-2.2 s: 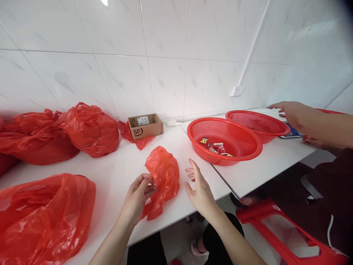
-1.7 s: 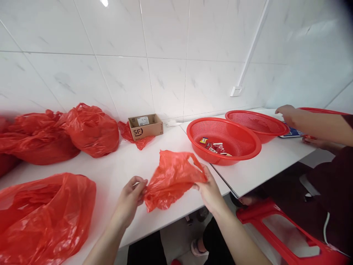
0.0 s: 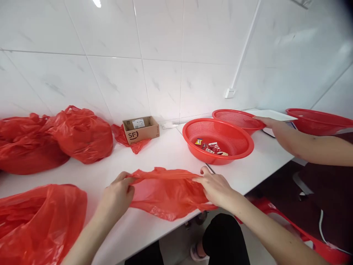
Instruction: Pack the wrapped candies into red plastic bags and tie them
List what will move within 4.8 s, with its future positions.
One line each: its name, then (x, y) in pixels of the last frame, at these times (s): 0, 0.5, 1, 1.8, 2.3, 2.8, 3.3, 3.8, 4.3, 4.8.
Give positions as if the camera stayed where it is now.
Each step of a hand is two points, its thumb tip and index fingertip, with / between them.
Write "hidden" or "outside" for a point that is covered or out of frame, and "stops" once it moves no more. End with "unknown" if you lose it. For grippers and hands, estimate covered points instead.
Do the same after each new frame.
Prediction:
small red plastic bag: (168, 193) (169, 190) (169, 186) (170, 177) (170, 179) (169, 179) (170, 179) (166, 180) (166, 185) (172, 187)
red plastic colander basket: (218, 141) (218, 141) (218, 141) (218, 141) (221, 143) (225, 146) (230, 149) stops
handful of red wrapped candies: (212, 148) (209, 146) (207, 145) (169, 169) (169, 169) (169, 169) (169, 169) (169, 169) (164, 178) (161, 185)
yellow wrapped candy: (199, 142) (199, 142) (199, 142) (199, 142) (199, 142) (199, 139) (200, 136) (166, 191) stops
right hand: (208, 191)/(192, 186) (212, 156)/(203, 140) (208, 150)/(205, 146) (187, 140)/(186, 140) unknown

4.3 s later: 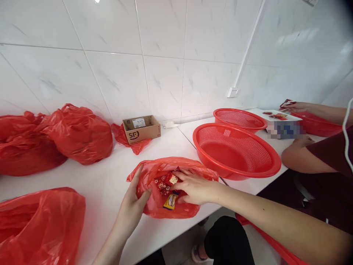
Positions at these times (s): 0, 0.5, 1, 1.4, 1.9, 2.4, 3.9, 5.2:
small red plastic bag: (170, 188) (175, 190) (174, 190) (174, 191) (174, 191) (174, 192) (175, 194) (141, 249)
handful of red wrapped candies: (168, 182) (165, 189) (167, 190) (168, 192) (169, 192) (171, 191) (175, 192) hidden
left hand: (152, 183)/(141, 166) (161, 188)/(148, 169) (154, 186)/(147, 169) (150, 188)/(146, 173) (148, 189)/(147, 174) (152, 188)/(148, 174) (154, 189)/(145, 172) unknown
right hand: (179, 199)/(172, 190) (172, 196)/(170, 194) (178, 193)/(168, 184) (178, 184)/(172, 178) (179, 181)/(177, 183) (180, 178)/(181, 183) (191, 198)/(186, 176) (248, 128)/(235, 130)

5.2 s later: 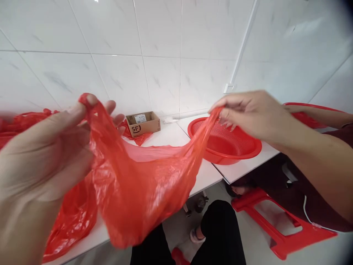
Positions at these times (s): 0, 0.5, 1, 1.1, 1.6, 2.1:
small red plastic bag: (145, 188) (157, 164) (156, 172) (153, 171) (167, 177) (159, 179)
right hand: (214, 112)/(209, 115) (178, 125)/(169, 128) (168, 147)/(167, 147) (168, 159)/(165, 157) (165, 154)/(158, 148) (172, 153)/(176, 166)

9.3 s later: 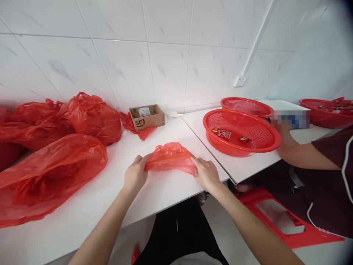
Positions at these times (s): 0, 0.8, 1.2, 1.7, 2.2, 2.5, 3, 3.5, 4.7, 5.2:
small red plastic bag: (171, 159) (153, 176) (165, 183) (177, 202) (175, 199) (172, 190) (160, 186) (166, 186) hidden hidden
red plastic colander basket: (241, 132) (241, 132) (232, 137) (219, 141) stops
red snack packet with black lettering: (224, 134) (224, 134) (224, 134) (210, 141) (222, 144) (209, 130) (173, 174) (177, 182) stops
bunch of red and white wrapped candies: hidden hidden hidden (199, 137) (199, 137) (199, 137) (199, 137) (199, 137) (211, 133) (211, 136)
left hand: (141, 170)/(150, 155) (116, 170)/(124, 159) (135, 176)/(142, 169) (143, 188)/(147, 179) (139, 188)/(145, 180) (142, 185)/(143, 176) (147, 192)/(135, 173) (149, 192)/(140, 175) unknown
right hand: (198, 167)/(191, 158) (213, 161)/(204, 152) (205, 145)/(202, 136) (209, 145)/(206, 135) (214, 148)/(215, 146) (207, 139)/(203, 133) (175, 181)/(163, 173) (213, 154)/(208, 144) (212, 136)/(214, 137) (210, 142)/(206, 134)

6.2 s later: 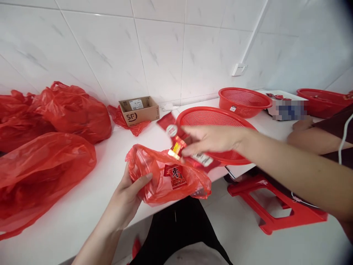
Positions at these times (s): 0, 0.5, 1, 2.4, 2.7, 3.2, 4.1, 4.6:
small red plastic bag: (167, 177) (162, 183) (160, 185) (155, 202) (154, 202) (151, 201) (149, 198) (137, 160)
red plastic colander basket: (217, 135) (217, 135) (217, 135) hidden (206, 136) (203, 141) (213, 120) (213, 120)
bunch of red and white wrapped candies: (179, 144) (159, 180) (132, 227) (132, 227) (132, 227) (132, 227) (132, 227) hidden
left hand: (152, 171)/(140, 151) (145, 189)/(142, 175) (127, 205)/(129, 189) (115, 221)/(122, 207) (113, 222)/(121, 208) (107, 224)/(112, 203) (94, 217)/(98, 208) (58, 136)/(61, 121)
right hand: (184, 158)/(173, 149) (162, 180)/(157, 169) (187, 151)/(182, 138) unknown

